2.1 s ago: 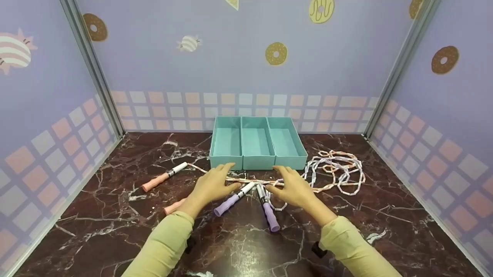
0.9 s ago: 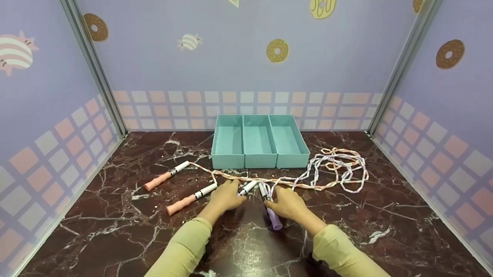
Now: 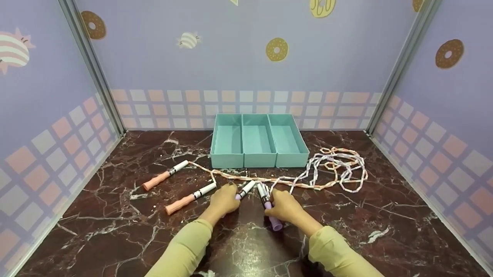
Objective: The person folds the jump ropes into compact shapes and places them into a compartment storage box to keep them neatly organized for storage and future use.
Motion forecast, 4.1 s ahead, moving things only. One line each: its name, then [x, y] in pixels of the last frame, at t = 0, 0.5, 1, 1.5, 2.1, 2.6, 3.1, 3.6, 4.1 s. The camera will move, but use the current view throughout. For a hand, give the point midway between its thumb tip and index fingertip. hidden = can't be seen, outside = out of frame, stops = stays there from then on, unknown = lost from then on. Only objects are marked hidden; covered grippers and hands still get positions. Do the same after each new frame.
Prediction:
purple and white jump rope: [265, 198] [267, 199] [271, 199] [270, 195] [260, 196] [256, 197] [254, 200] [250, 201] [251, 197]
left hand: [233, 196] [232, 200] [240, 200] [250, 197] [257, 198] [257, 200] [257, 204] stops
right hand: [266, 205] [268, 206] [271, 206] [268, 200] [262, 199] [257, 202] [258, 203] [263, 199] [269, 181]

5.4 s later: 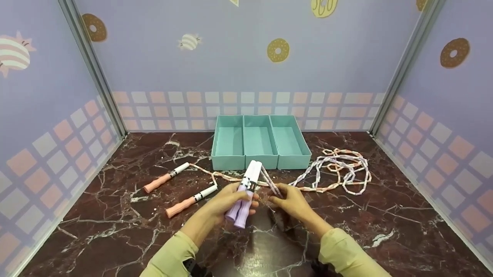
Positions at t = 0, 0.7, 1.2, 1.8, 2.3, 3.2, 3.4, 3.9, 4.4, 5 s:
purple and white jump rope: [249, 185] [222, 159] [232, 165] [237, 179] [246, 187] [256, 197] [258, 196] [262, 203] [265, 207] [266, 206]
left hand: [250, 192] [225, 163] [232, 170] [239, 184] [247, 189] [262, 199] [263, 196] [265, 205] [265, 212] [264, 211]
right hand: [266, 193] [278, 195] [278, 188] [273, 183] [268, 180] [253, 180] [251, 179] [253, 180] [264, 181] [267, 177]

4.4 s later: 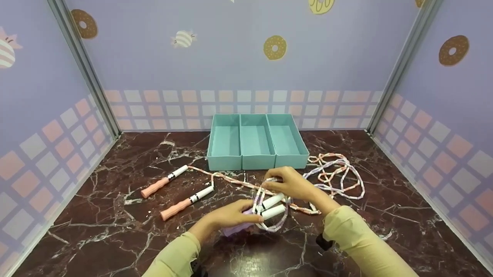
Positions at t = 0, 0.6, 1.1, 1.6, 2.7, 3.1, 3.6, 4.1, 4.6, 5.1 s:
purple and white jump rope: [262, 209] [263, 208] [262, 201] [254, 184] [247, 181] [245, 181] [250, 187] [252, 197] [253, 203] [254, 207]
left hand: [262, 214] [261, 213] [260, 205] [250, 192] [243, 174] [243, 177] [247, 184] [253, 194] [257, 205] [259, 209]
right hand: [261, 183] [263, 178] [264, 181] [266, 188] [263, 207] [262, 208] [263, 207] [263, 202] [262, 201] [257, 199]

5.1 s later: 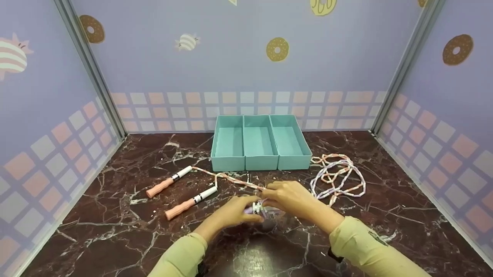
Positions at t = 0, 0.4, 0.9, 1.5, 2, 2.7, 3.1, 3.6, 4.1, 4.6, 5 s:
purple and white jump rope: [257, 207] [257, 207] [258, 207] [261, 210] [263, 211] [260, 196] [257, 188] [254, 182] [251, 181] [254, 183] [256, 187]
left hand: [262, 209] [263, 207] [264, 207] [260, 214] [263, 214] [261, 199] [259, 184] [255, 183] [254, 181] [253, 184] [258, 188]
right hand: [259, 198] [257, 198] [261, 197] [263, 197] [264, 196] [263, 184] [263, 185] [259, 194] [261, 199] [265, 204] [265, 202]

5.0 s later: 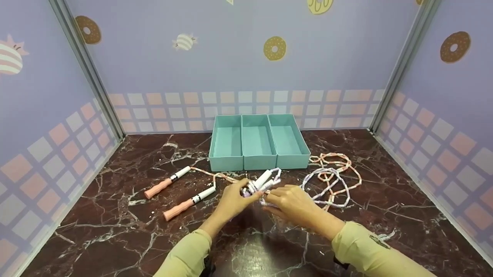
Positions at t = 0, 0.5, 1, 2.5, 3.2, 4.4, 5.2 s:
purple and white jump rope: [254, 187] [254, 193] [256, 197] [263, 212] [263, 219] [255, 183] [250, 177]
left hand: [256, 188] [259, 192] [261, 191] [266, 211] [260, 224] [259, 182] [252, 176]
right hand: [263, 203] [263, 199] [262, 196] [264, 196] [263, 197] [261, 190] [264, 194]

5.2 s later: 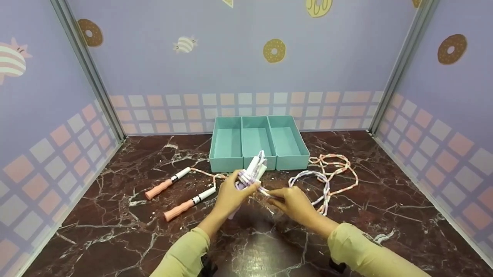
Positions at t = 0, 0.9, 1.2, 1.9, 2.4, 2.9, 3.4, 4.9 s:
purple and white jump rope: [250, 178] [248, 176] [251, 175] [249, 178] [257, 190] [265, 200] [266, 202] [263, 193]
left hand: [252, 176] [250, 176] [252, 175] [250, 177] [256, 191] [265, 199] [268, 198] [262, 193]
right hand: [264, 194] [270, 201] [274, 200] [272, 200] [273, 197] [268, 188] [265, 190] [271, 187]

